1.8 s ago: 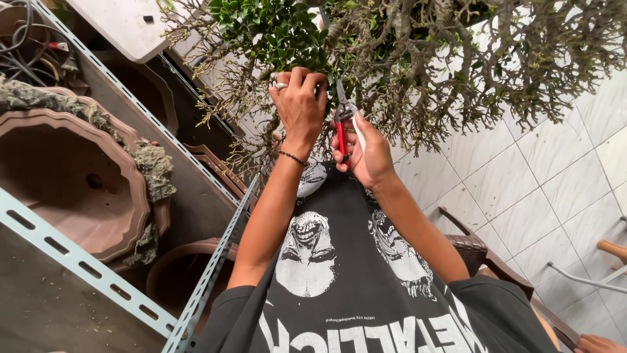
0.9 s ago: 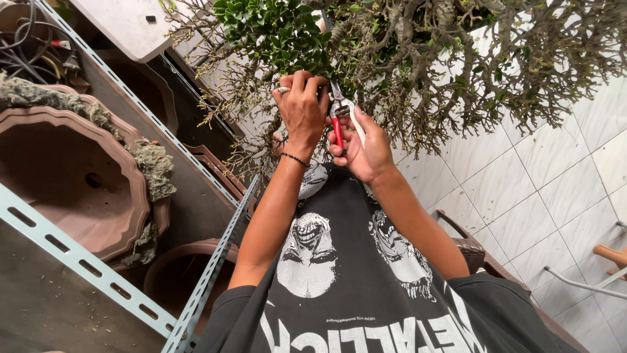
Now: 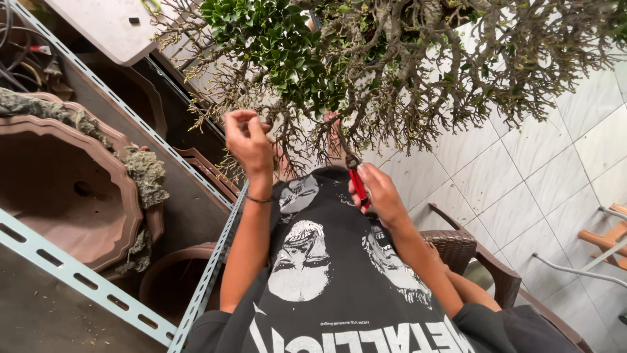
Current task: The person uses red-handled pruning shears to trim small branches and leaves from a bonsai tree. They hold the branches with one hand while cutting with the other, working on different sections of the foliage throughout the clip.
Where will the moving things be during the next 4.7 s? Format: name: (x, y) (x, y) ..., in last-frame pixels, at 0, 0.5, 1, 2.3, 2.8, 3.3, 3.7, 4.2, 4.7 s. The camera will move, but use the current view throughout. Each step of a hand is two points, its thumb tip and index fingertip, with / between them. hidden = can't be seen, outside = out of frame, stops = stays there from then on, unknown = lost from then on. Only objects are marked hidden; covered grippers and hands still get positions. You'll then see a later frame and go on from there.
red-and-white-handled pruning shears: (353, 165) (355, 163) (364, 151) (358, 144) (357, 140) (357, 137) (359, 139) (352, 139) (358, 143)
left hand: (256, 118)/(255, 115) (339, 111)/(317, 103) (335, 105)/(335, 106) (329, 92)/(328, 96) (331, 91)/(320, 106) (334, 88)/(319, 101) (330, 90)/(325, 99) stops
right hand: (361, 168)/(349, 175) (368, 164)/(346, 164) (373, 153)/(357, 159) (367, 145)/(355, 156) (368, 141)/(355, 154) (369, 138)/(351, 149) (366, 141)/(357, 152) (359, 138)/(349, 144) (364, 144)/(357, 155)

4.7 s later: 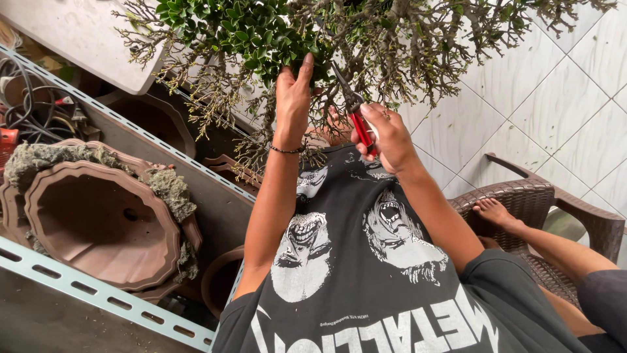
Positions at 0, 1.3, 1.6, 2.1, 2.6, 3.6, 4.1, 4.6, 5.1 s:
red-and-white-handled pruning shears: (355, 108) (349, 111) (348, 109) (349, 109) (347, 112) (346, 107) (345, 107) (350, 110) (342, 112)
left hand: (309, 56)/(307, 71) (306, 54)/(302, 69) (305, 54)/(299, 70) (304, 56)/(301, 78) (329, 70)/(313, 79) (312, 65)/(311, 71) (312, 65)/(313, 72) (314, 68)/(314, 70) (313, 63)/(314, 64)
right hand: (361, 108)/(359, 122) (358, 108)/(346, 123) (358, 107)/(348, 123) (356, 109)/(353, 116) (357, 109)/(350, 123) (359, 102)/(334, 118) (361, 105)/(327, 120) (353, 111)/(347, 121) (350, 107)/(347, 123)

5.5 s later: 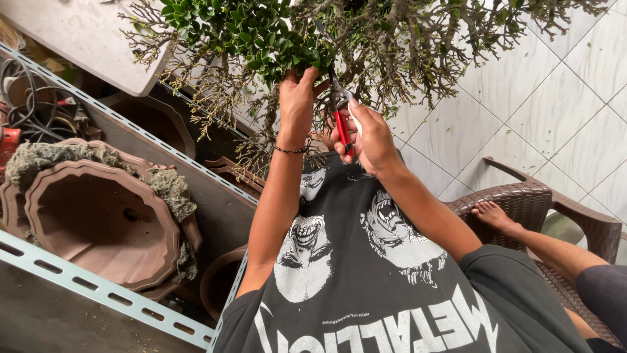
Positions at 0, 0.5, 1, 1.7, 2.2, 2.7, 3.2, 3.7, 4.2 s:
red-and-white-handled pruning shears: (341, 107) (344, 110) (343, 106) (348, 112) (347, 113) (340, 106) (336, 108) (333, 106) (352, 114)
left hand: (312, 67)/(314, 75) (315, 65)/(313, 63) (315, 68)/(310, 64) (318, 69)/(315, 65) (321, 65)/(318, 62) (322, 71)/(313, 63) (322, 70)/(304, 61) (321, 68)/(302, 62) (330, 62)/(305, 57)
right hand: (352, 100)/(340, 113) (356, 104)/(340, 120) (356, 101)/(337, 117) (359, 107)/(341, 122) (361, 107)/(340, 121) (355, 99)/(329, 112) (349, 104)/(324, 114) (347, 104)/(327, 114) (364, 110)/(344, 121)

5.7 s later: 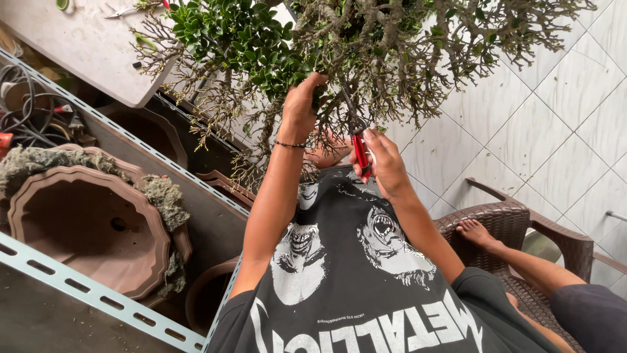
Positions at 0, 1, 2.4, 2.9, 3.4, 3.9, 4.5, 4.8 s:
red-and-white-handled pruning shears: (358, 132) (342, 138) (350, 135) (354, 135) (349, 137) (349, 138) (338, 136) (338, 136)
left hand: (329, 77)/(329, 83) (308, 99)/(304, 91) (311, 92)/(311, 82) (310, 92)/(309, 82) stops
right hand: (366, 131)/(356, 142) (352, 136)/(341, 147) (346, 142)/(363, 117) (349, 138)/(360, 121) (344, 142)/(358, 122) (346, 141)/(345, 137) (347, 134)/(336, 144) (348, 135)/(339, 145)

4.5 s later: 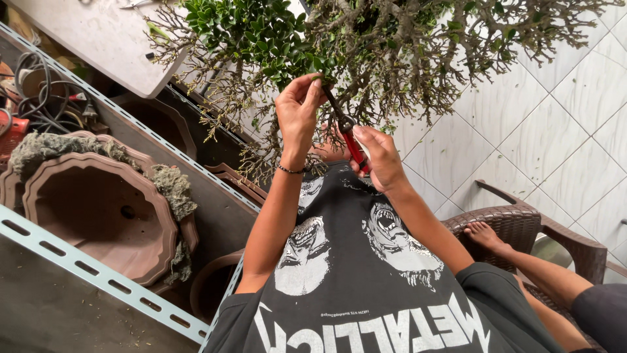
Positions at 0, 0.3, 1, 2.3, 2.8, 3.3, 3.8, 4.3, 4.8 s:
red-and-white-handled pruning shears: (347, 128) (347, 129) (346, 129) (356, 132) (351, 134) (350, 134) (347, 134) (360, 127) (356, 118)
left hand: (318, 82)/(319, 74) (317, 81)/(317, 74) (304, 84)/(307, 77) (328, 87)/(321, 79) (325, 87)/(322, 84) (325, 91)/(323, 87) (321, 93)/(318, 88) (324, 82)/(310, 81) (316, 82)/(314, 75)
right hand: (357, 127)/(345, 137) (358, 128)/(347, 139) (351, 128)/(345, 138) (360, 132)/(354, 138) (358, 131)/(351, 142) (355, 133)/(350, 144) (354, 129)/(346, 141) (353, 134)/(368, 119) (349, 126)/(367, 106)

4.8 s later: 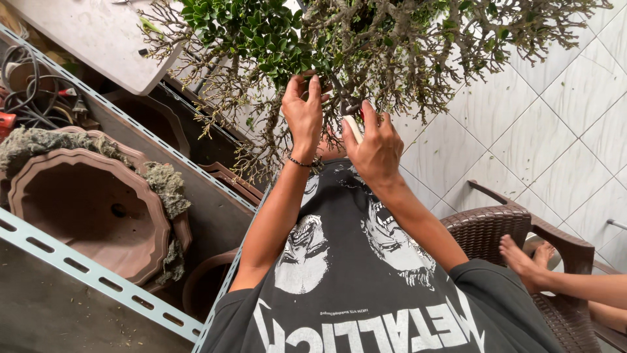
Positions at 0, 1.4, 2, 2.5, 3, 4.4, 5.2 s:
red-and-white-handled pruning shears: (354, 114) (352, 98) (349, 94) (345, 90) (349, 92) (345, 86) (344, 86)
right hand: (347, 122)/(364, 102) (352, 116)/(364, 89) (350, 107)/(361, 80) (348, 105)/(358, 79) (354, 110)/(358, 79) (358, 87)/(351, 78) (365, 93)/(350, 80)

